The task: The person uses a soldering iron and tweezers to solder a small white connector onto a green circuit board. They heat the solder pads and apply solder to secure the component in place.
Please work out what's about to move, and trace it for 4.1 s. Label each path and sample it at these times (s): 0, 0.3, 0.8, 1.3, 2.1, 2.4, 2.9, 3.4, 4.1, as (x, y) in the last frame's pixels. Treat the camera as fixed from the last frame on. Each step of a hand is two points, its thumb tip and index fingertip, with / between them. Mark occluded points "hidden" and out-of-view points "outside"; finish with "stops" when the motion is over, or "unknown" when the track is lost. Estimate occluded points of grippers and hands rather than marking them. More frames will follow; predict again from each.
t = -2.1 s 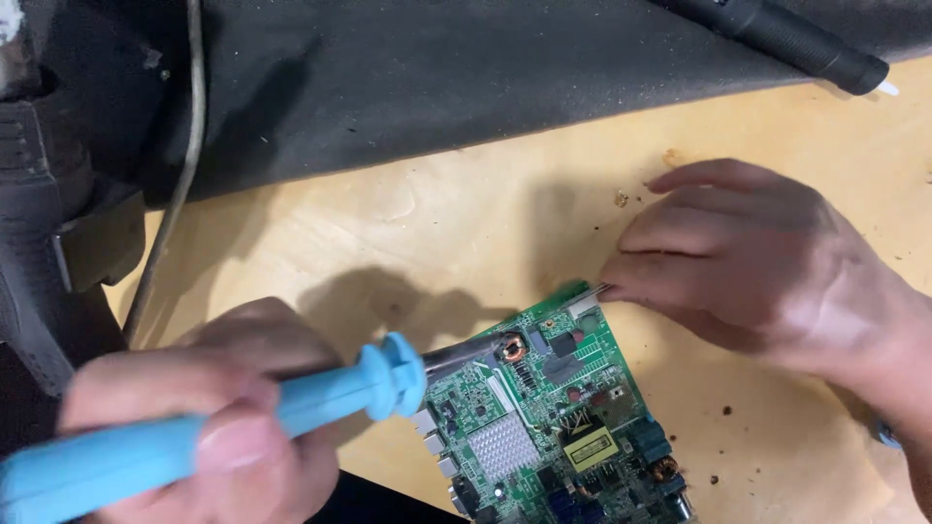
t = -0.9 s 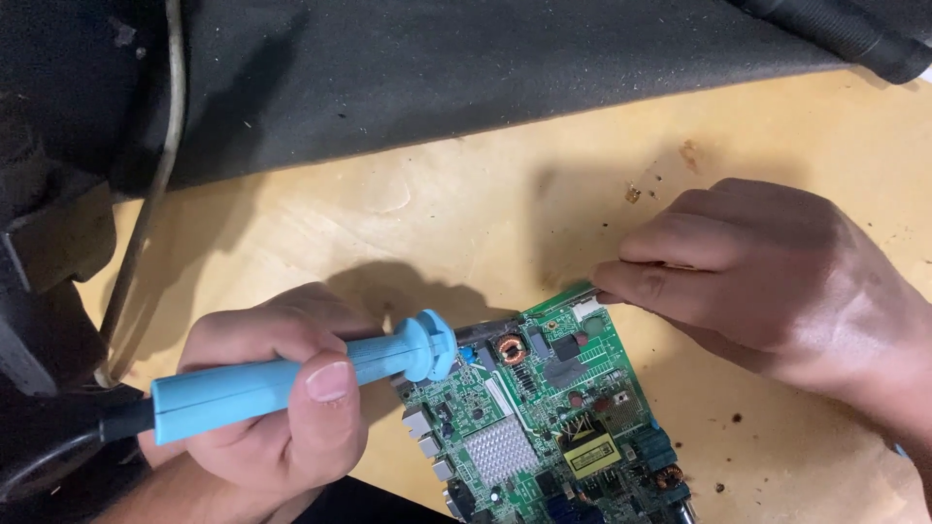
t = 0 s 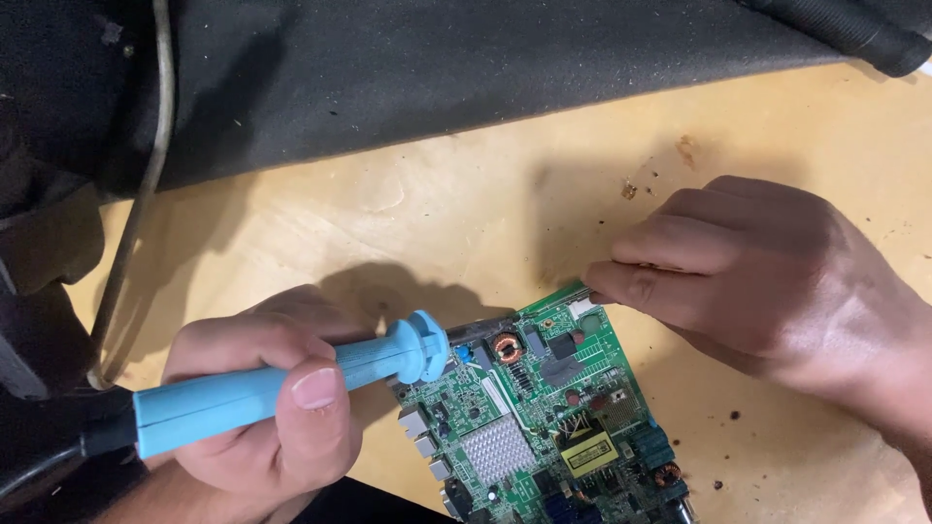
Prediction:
right hand: (627, 258)/(600, 274) (624, 261)/(602, 270) (609, 266)/(600, 265) (603, 265)/(599, 262) (610, 263)/(599, 262) (600, 272)/(596, 263) stops

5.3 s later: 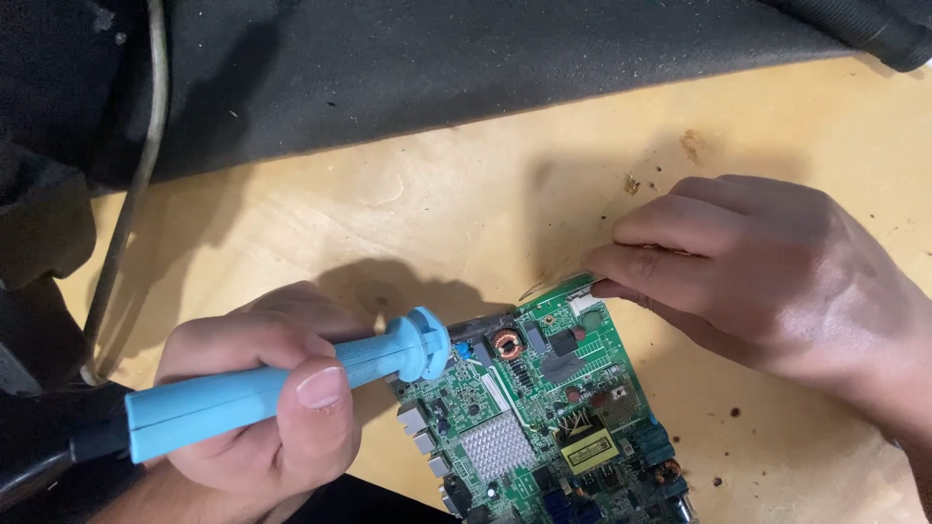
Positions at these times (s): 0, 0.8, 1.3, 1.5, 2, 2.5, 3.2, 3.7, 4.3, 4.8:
left hand: (336, 369)/(313, 357) (306, 378)/(281, 355) (324, 376)/(301, 361) (333, 374)/(320, 365) (339, 372)/(322, 362) (336, 372)/(325, 362) (331, 381)/(314, 366) (333, 384)/(310, 363) (340, 374)/(321, 359) (327, 388)/(308, 363)

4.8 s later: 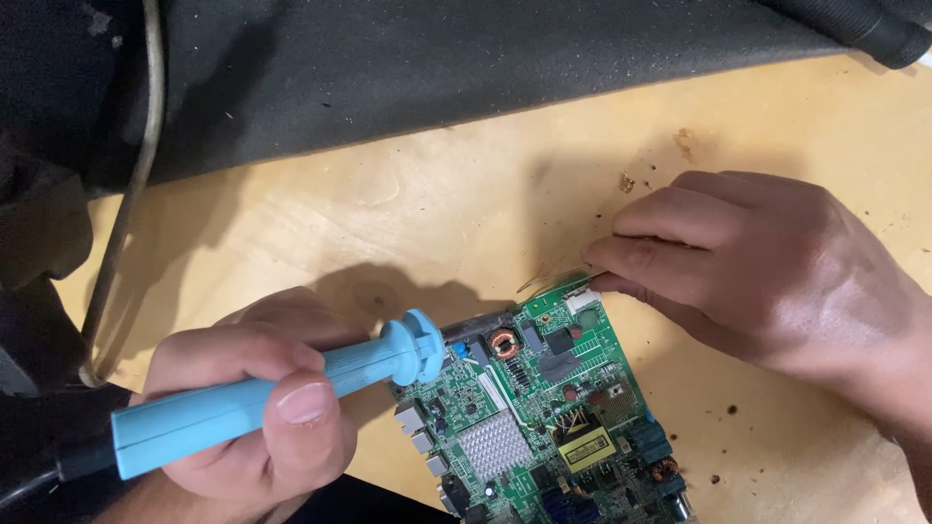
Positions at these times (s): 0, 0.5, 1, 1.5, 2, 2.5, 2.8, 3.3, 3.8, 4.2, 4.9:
left hand: (323, 388)/(304, 364) (327, 380)/(309, 365) (330, 371)/(310, 356) (331, 370)/(311, 355) (325, 383)/(303, 362) (328, 377)/(310, 359) (329, 376)/(305, 356) (325, 383)/(304, 357) (324, 371)/(306, 357) (319, 371)/(303, 351) (325, 362)/(304, 342)

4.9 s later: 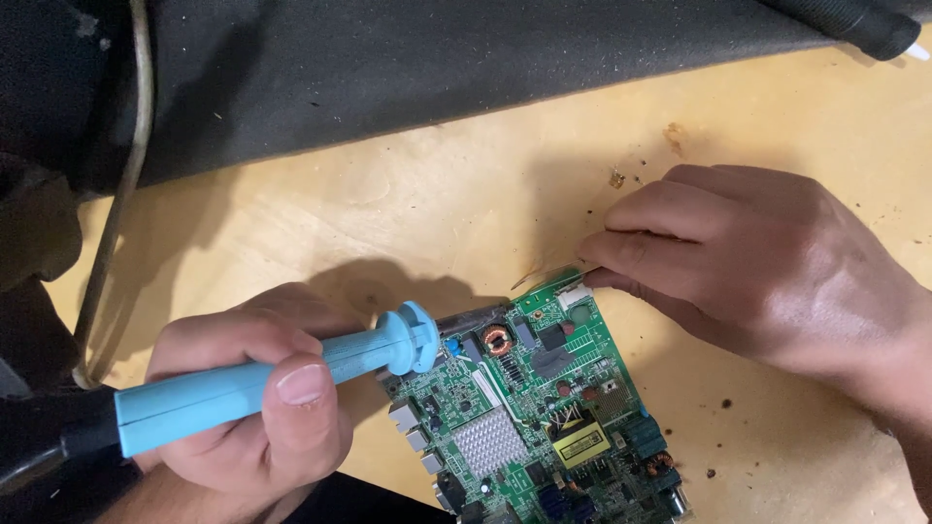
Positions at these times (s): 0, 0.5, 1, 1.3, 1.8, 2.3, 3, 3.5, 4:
light blue soldering iron: (352, 355) (348, 367) (353, 364) (357, 366) (361, 369) (358, 374) (348, 373) (355, 368) (358, 373)
metal tweezers: (581, 271) (581, 273) (580, 273) (580, 274) (579, 274) (580, 275) (582, 278) (585, 291) (591, 289)
left hand: (313, 363)/(293, 343) (312, 381)/(289, 358) (316, 380)/(300, 361) (319, 382)/(304, 359) (323, 394)/(258, 378) (323, 400)/(184, 391) (313, 398)/(243, 380) (318, 391)/(257, 374) (323, 402)/(164, 391)
right hand: (591, 267)/(591, 253) (591, 276)/(591, 254) (595, 270)/(590, 254) (593, 270)/(591, 254) (593, 268)/(591, 256) (594, 277)/(595, 256) (595, 278)/(591, 260) (601, 292)/(603, 274) (606, 293)/(610, 273)

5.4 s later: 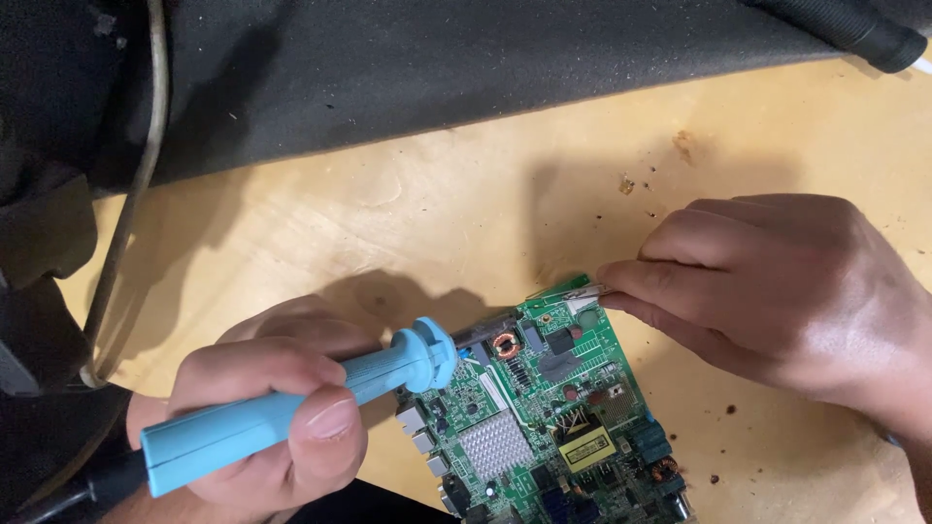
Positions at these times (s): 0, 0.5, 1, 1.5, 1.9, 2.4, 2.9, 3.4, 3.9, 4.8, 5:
light blue soldering iron: (371, 376) (371, 375) (373, 377) (371, 380) (376, 382) (385, 404) (391, 412) (392, 413) (390, 417) (401, 413) (399, 415)
left hand: (342, 407)/(293, 372) (338, 402)/(174, 391) (346, 407)/(222, 387) (340, 412)/(317, 377) (353, 413)/(326, 385) (356, 441)/(333, 412) (367, 453)/(339, 425) (383, 458)/(340, 429) (381, 451)/(338, 430) (382, 458)/(343, 427) (380, 470)/(345, 427)

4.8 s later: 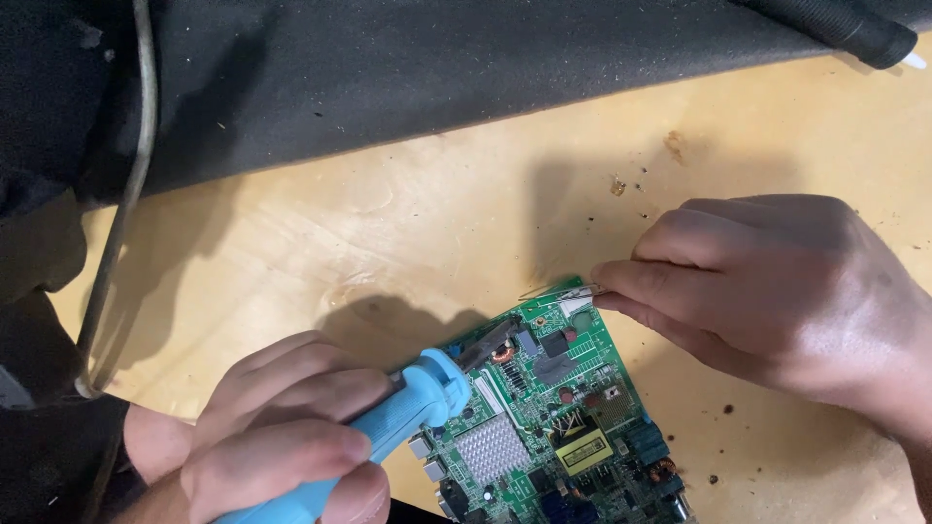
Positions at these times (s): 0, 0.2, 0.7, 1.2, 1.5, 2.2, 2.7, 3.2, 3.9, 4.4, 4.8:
light blue soldering iron: (393, 422) (392, 424) (385, 425) (390, 428) (408, 441) (414, 474) (415, 450) (400, 433) (395, 419) (353, 369) (348, 345)
left hand: (374, 468)/(335, 437) (372, 480)/(337, 437) (364, 469)/(327, 448) (392, 475)/(341, 456) (423, 496)/(365, 480) (391, 447)/(402, 435) (411, 477)/(379, 488) (416, 479)/(362, 468) (403, 457)/(335, 469) (303, 392)/(257, 362) (298, 335)/(304, 340)

